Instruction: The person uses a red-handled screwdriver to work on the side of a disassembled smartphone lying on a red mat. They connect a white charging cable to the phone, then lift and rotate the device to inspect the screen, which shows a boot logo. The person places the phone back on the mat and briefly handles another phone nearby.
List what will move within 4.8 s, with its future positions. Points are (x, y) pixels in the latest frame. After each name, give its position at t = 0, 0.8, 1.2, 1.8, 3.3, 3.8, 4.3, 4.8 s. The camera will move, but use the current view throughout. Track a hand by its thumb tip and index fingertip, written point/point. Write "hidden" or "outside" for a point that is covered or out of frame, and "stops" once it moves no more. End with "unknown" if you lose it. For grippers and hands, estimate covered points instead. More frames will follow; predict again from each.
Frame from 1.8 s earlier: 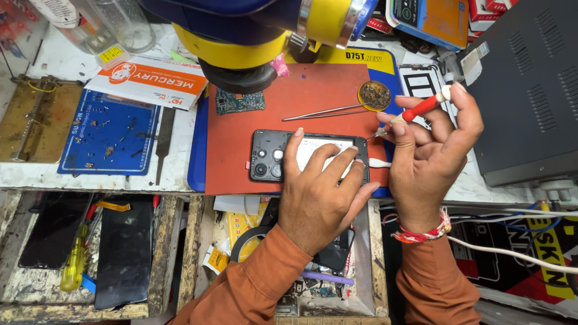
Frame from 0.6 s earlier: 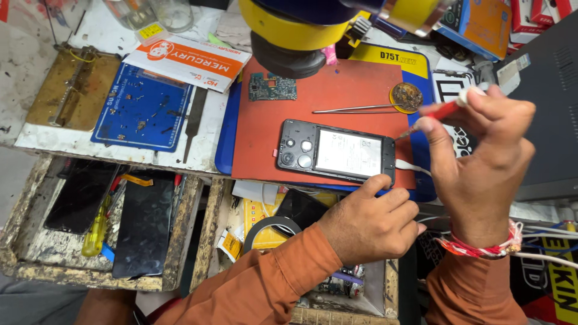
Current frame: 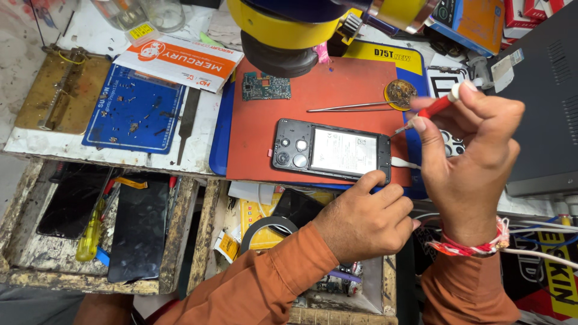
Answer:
left hand: (413, 225)/(390, 226) (412, 220)/(387, 222) (403, 215)/(392, 216) (404, 216)/(398, 214) stops
right hand: (420, 117)/(465, 102) (396, 124)/(459, 102) (402, 124)/(462, 96) (424, 110)/(469, 75) (422, 108)/(460, 102) (433, 107)/(470, 105) (431, 106)/(466, 105) (427, 110)/(470, 105)

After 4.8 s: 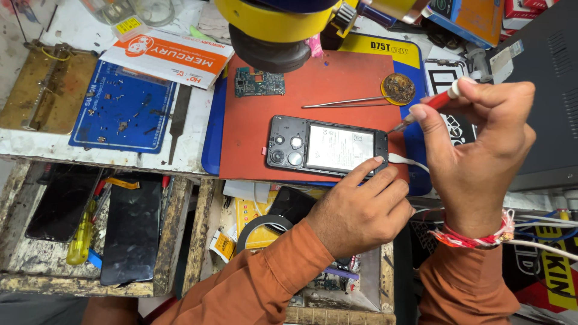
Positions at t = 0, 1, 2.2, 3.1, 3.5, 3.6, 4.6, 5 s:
red and white precision screwdriver: (428, 107) (430, 109) (421, 102) (473, 110) (469, 140) (469, 142) (447, 105) (487, 113)
left hand: (401, 213)/(393, 209) (402, 213)/(394, 209) (412, 213)/(406, 204) (414, 212)/(405, 200) (412, 210)/(403, 199) (413, 211)/(404, 198) (416, 199)/(411, 190) (407, 184)/(406, 176)
right hand: (423, 103)/(467, 97) (412, 111)/(465, 100) (396, 122)/(448, 82) (450, 125)/(457, 123) (449, 157)/(453, 147) (448, 161)/(452, 152) (421, 127)/(435, 127) (461, 142)/(463, 121)

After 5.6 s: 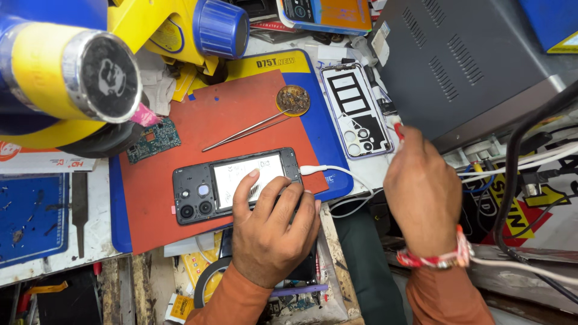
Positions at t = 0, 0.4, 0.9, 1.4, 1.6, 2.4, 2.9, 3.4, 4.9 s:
red and white precision screwdriver: (400, 133) (415, 115) (380, 88) (376, 99) (375, 100) (374, 115) (377, 121) (369, 114) (371, 114)
white phone back cover with black patches: (355, 110) (355, 110) (347, 113) (349, 114) (349, 116) (344, 122) (341, 122) (345, 121) (345, 117)
left hand: (314, 204)/(308, 196) (313, 205)/(305, 197) (314, 208)/(306, 206) stops
right hand: (402, 148)/(403, 132) (417, 148)/(397, 125) (392, 120)/(391, 112) (391, 123)/(392, 123) (392, 126)/(393, 125) (393, 138)/(395, 138) (396, 146)/(394, 143) (386, 136)/(384, 135) (390, 136)/(387, 134)

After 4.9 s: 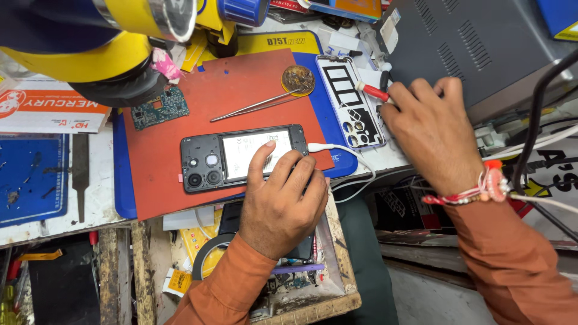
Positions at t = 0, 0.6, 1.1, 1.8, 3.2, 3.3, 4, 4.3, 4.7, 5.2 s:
red and white precision screwdriver: (381, 96) (385, 76) (445, 129) (412, 93) (424, 147) (423, 146) (426, 143) (430, 148) (431, 148) (453, 196)
left hand: (323, 183)/(316, 178) (325, 183)/(317, 178) (325, 181)/(319, 177) (325, 186)/(319, 183) (335, 186)/(331, 179) (336, 187)/(331, 178) (336, 186)/(331, 177) (338, 186)/(336, 178) (380, 187)/(379, 179) (409, 112)/(403, 116)
right hand: (399, 118)/(395, 117) (402, 104)/(386, 97) (428, 148)/(419, 130) (408, 122)/(410, 120) (415, 143)/(429, 141) (414, 141)/(426, 139) (418, 136)/(428, 134) (420, 142)/(432, 142) (420, 139)/(432, 137) (439, 183)/(453, 184)

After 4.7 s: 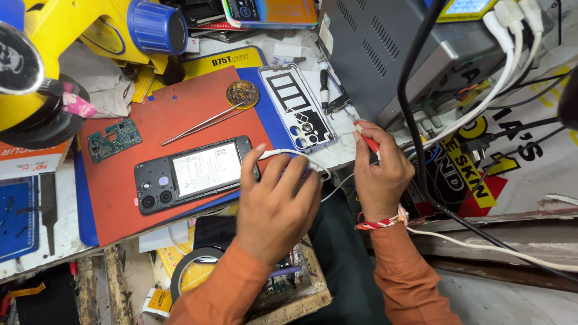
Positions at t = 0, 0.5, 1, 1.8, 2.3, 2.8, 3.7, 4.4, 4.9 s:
red and white precision screwdriver: (368, 139) (396, 180) (408, 213) (414, 205) (363, 141) (374, 150) (347, 182) (293, 188) (279, 181)
left hand: (316, 183)/(312, 176) (347, 109)/(344, 114) (339, 118)/(333, 118) (338, 106)/(341, 102) (327, 109)/(331, 109) (326, 106)/(340, 101) (268, 182)/(263, 175) (233, 240)/(205, 224) (237, 242)/(212, 225)
right hand: (358, 132)/(366, 129) (383, 170)/(393, 169) (395, 206)/(409, 205) (399, 201)/(418, 194) (359, 139)/(359, 129) (367, 145)/(368, 136) (344, 184)/(358, 161) (276, 192)/(343, 150) (269, 189)/(310, 145)

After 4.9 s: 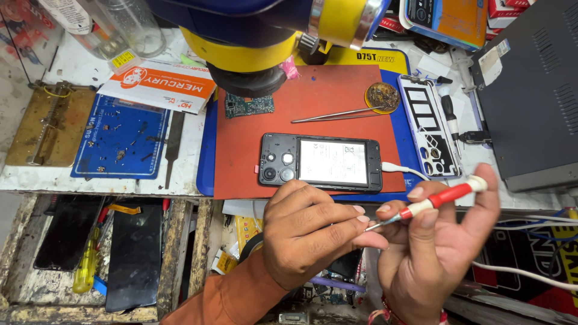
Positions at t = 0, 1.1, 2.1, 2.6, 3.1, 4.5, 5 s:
red and white precision screwdriver: (432, 202) (500, 261) (452, 134) (433, 131) (413, 130) (437, 133) (423, 129)
left hand: (380, 250)/(366, 224) (391, 245)/(400, 228) (357, 205)/(367, 182) (354, 204)/(365, 181) (354, 208)/(366, 185) (349, 215)/(358, 197) outside
right hand: (427, 208)/(480, 178) (459, 219)/outside (430, 144)/(508, 126) (413, 138)/(482, 113) (415, 133)/(448, 111) (426, 138)/(457, 112) (392, 114)/(415, 82)

